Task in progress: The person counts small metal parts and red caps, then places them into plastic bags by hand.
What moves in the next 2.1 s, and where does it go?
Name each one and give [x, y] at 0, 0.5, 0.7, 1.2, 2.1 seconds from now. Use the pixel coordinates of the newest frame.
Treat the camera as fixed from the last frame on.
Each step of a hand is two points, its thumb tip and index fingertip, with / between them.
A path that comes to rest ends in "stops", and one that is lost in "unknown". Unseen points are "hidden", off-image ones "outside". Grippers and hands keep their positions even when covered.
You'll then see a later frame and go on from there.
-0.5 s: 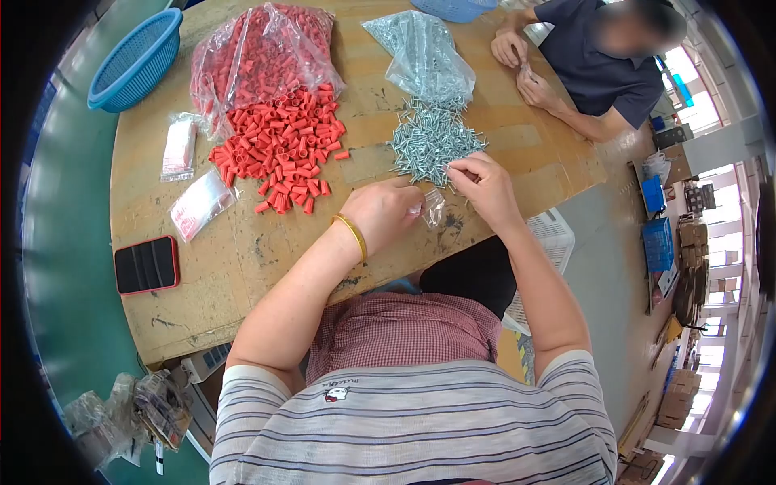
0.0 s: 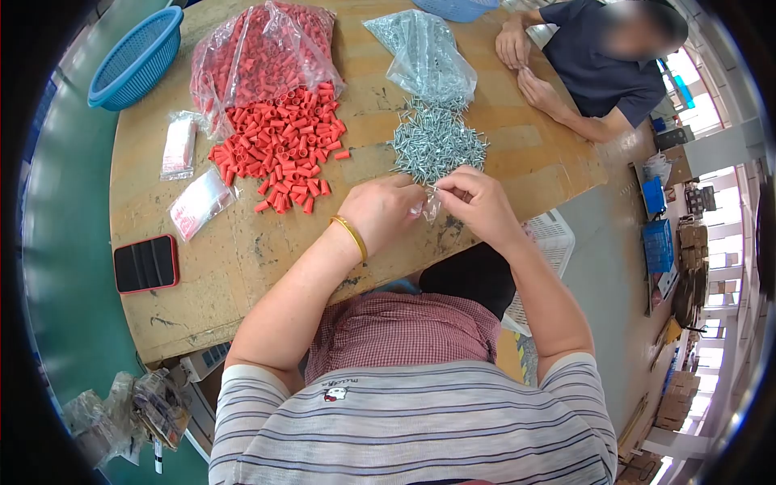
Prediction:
small clear plastic bag: [429, 207] [427, 210] [439, 224] [432, 227] [417, 203]
left hand: [410, 210]/[417, 201] [415, 215]/[423, 206] [422, 227]/[428, 217] [421, 224]/[419, 221] [408, 205]/[418, 199]
right hand: [440, 195]/[437, 190] [446, 200]/[446, 195] [426, 177]/[424, 171] [337, 147]/[334, 140] [432, 189]/[435, 180]

